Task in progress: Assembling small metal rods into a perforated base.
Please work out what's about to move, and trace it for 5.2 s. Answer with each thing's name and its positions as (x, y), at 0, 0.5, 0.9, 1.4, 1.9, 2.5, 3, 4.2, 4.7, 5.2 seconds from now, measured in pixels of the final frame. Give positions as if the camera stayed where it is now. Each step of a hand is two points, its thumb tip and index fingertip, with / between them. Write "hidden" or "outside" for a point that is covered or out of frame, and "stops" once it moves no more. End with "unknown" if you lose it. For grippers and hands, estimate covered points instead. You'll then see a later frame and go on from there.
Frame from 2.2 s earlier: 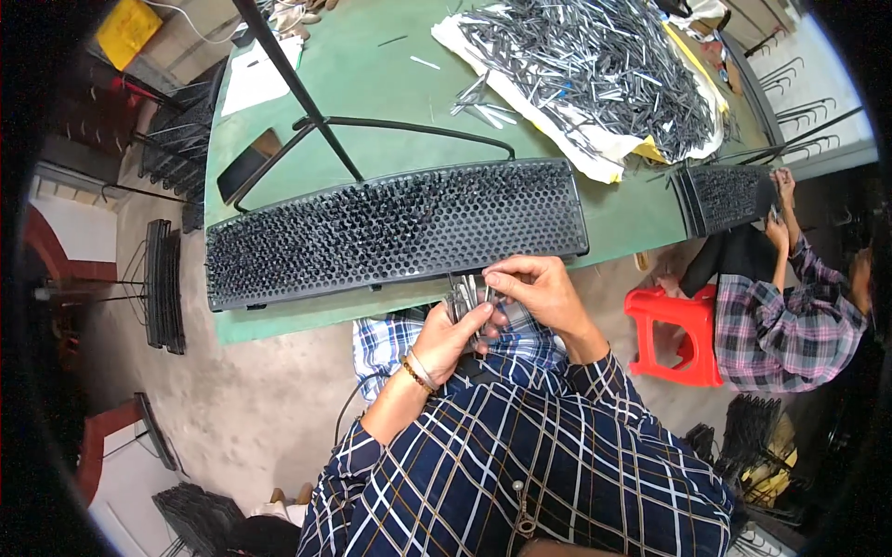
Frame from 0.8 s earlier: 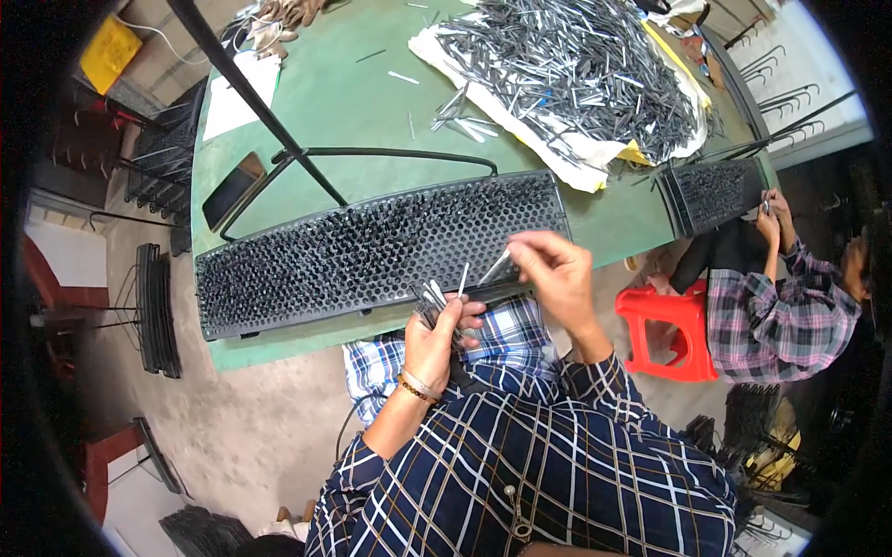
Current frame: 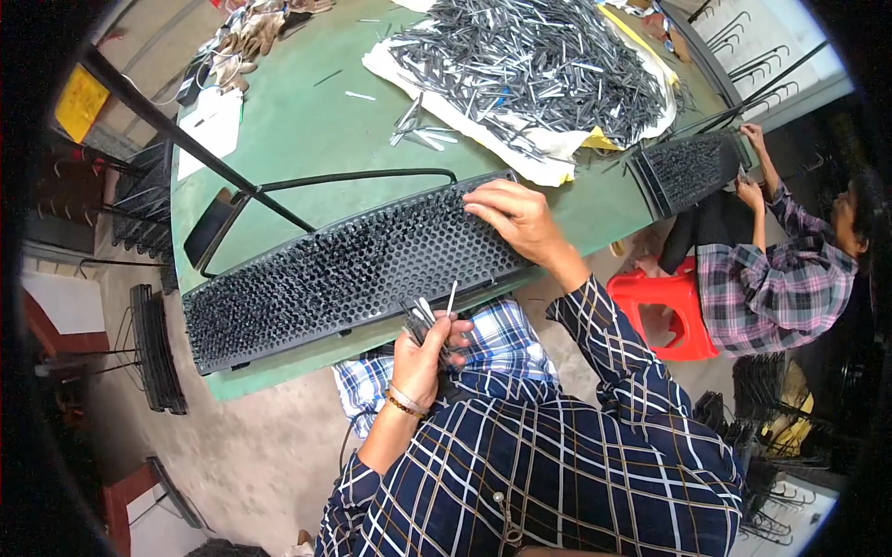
bundle of small metal rods: (424, 321) (426, 323) (426, 324) (434, 313) (440, 308) (441, 311) (442, 308) (454, 317) (446, 318) (454, 320)
small metal rod: (454, 297) (455, 300) (456, 301) (470, 287) hidden hidden hidden hidden hidden hidden
small metal rod: hidden hidden hidden hidden hidden hidden hidden hidden (497, 278) (539, 214)
right hand: (475, 210)/(472, 201) (473, 213)/(471, 201) (473, 220)/(473, 208) (478, 262)/(472, 253) (498, 194)/(498, 183) (481, 215)/(480, 206) (476, 239)/(477, 228) (474, 305)/(472, 303) (504, 255)/(496, 250) (551, 190)/(546, 177)

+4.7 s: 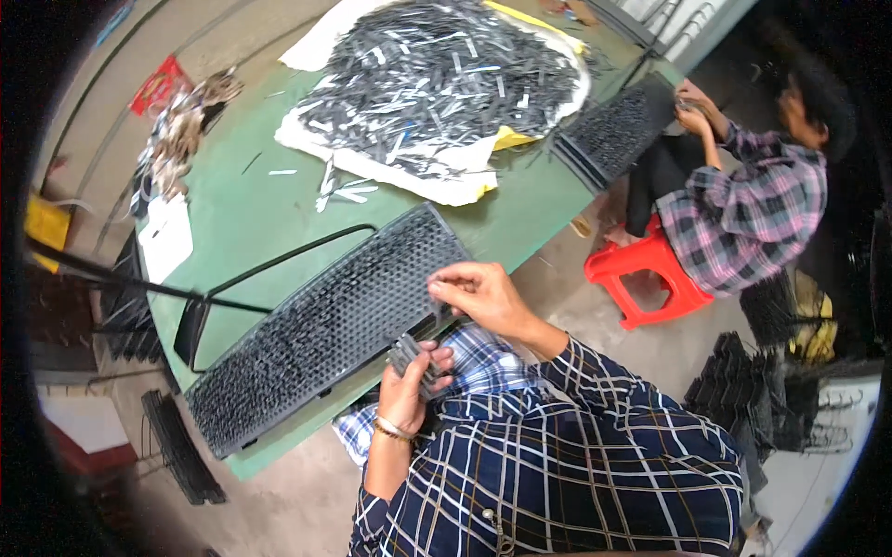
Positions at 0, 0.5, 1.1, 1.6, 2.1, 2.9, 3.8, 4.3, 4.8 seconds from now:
small metal rod: (439, 308) (464, 234) (426, 190) (399, 173) hidden hidden hidden hidden hidden
right hand: (437, 285)/(432, 281) (466, 207)/(461, 195) (426, 171)/(423, 157) (398, 153)/(393, 141) (405, 263)/(398, 253) (405, 152)/(400, 143) (409, 314)/(403, 303) (420, 125)/(416, 106) (406, 327)/(404, 325)

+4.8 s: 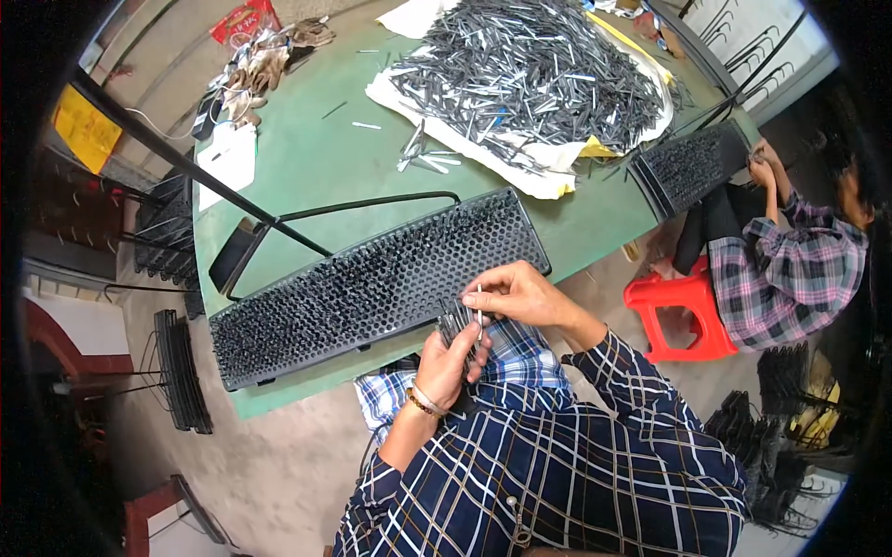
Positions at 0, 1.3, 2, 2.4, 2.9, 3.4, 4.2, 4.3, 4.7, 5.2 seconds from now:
bundle of small metal rods: (456, 322) (452, 323) (459, 325) (461, 321) (460, 323) (465, 322) (446, 328) (437, 330) stops
left hand: (474, 325)/(486, 325) (473, 321)/(478, 325) (479, 324)/(482, 328) (481, 325)/(486, 331) (483, 323)/(487, 328) (483, 325)/(491, 320) (466, 327)/(477, 321) (457, 327)/(468, 321) (449, 326)/(460, 324) (449, 326)/(460, 325)
right hand: (470, 301)/(465, 300) (505, 211)/(506, 204) (496, 222)/(499, 214) (495, 222)/(496, 212) (498, 228)/(500, 219) (498, 228)/(494, 212) (468, 302)/(464, 296) (462, 289)/(459, 279) (413, 252)/(409, 238) (415, 253)/(408, 238)

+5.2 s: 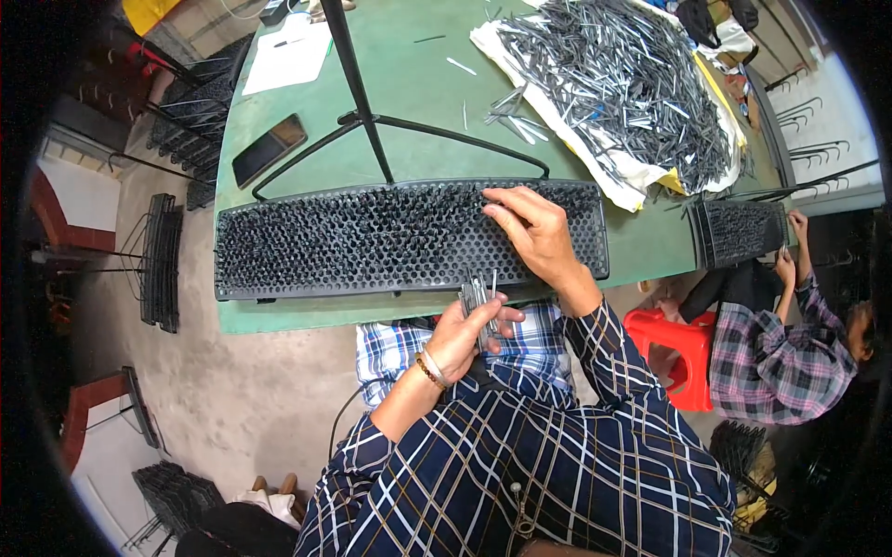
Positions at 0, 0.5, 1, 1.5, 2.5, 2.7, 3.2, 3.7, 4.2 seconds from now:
right hand: (493, 211)/(491, 193) (499, 260)/(493, 247) (501, 274)/(494, 259) (494, 219)/(492, 205) (481, 223)/(481, 207) (481, 225)/(480, 206) (486, 227)/(479, 201) (505, 253)/(499, 256) (502, 204)/(501, 192)

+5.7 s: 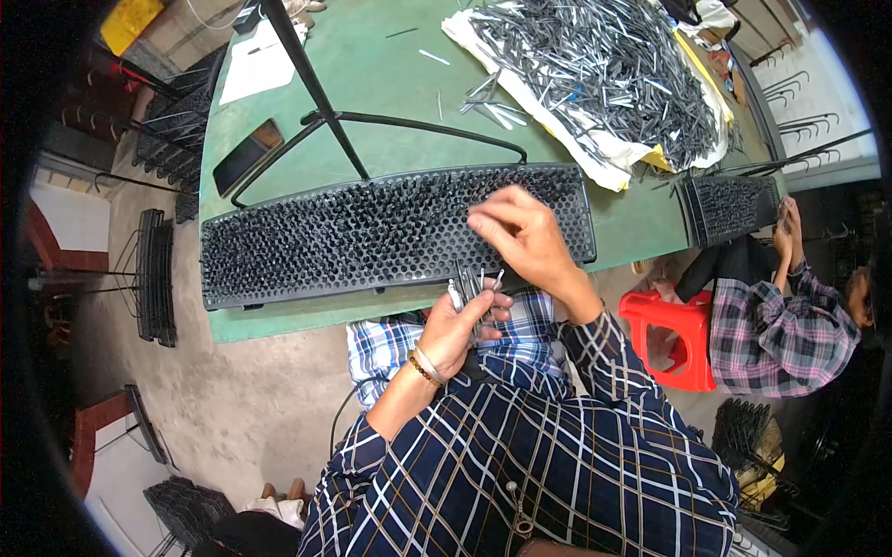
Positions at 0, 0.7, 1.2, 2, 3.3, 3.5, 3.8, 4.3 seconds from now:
right hand: (478, 227)/(478, 213) (500, 214)/(492, 212) (496, 200)/(494, 189) (519, 205)/(512, 197) (504, 250)/(500, 242) (518, 202)/(518, 187) (507, 196)/(510, 180) (501, 206)/(504, 193)

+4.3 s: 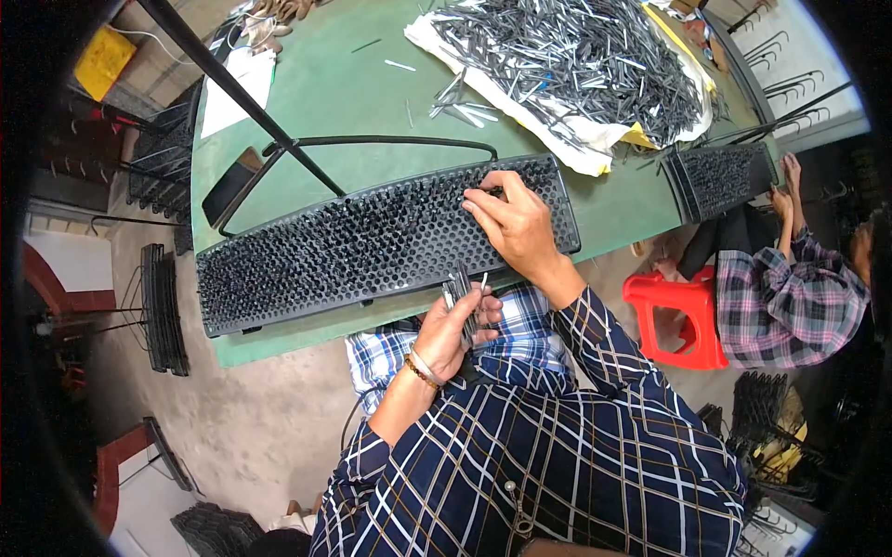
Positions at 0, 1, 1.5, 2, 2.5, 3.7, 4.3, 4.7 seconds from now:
right hand: (475, 207)/(476, 193) (488, 195)/(488, 183) (482, 206)/(485, 191) (492, 264)/(488, 262) (492, 267)/(490, 261) (498, 295)/(494, 281) (512, 200)/(508, 187) (503, 206)/(501, 195)

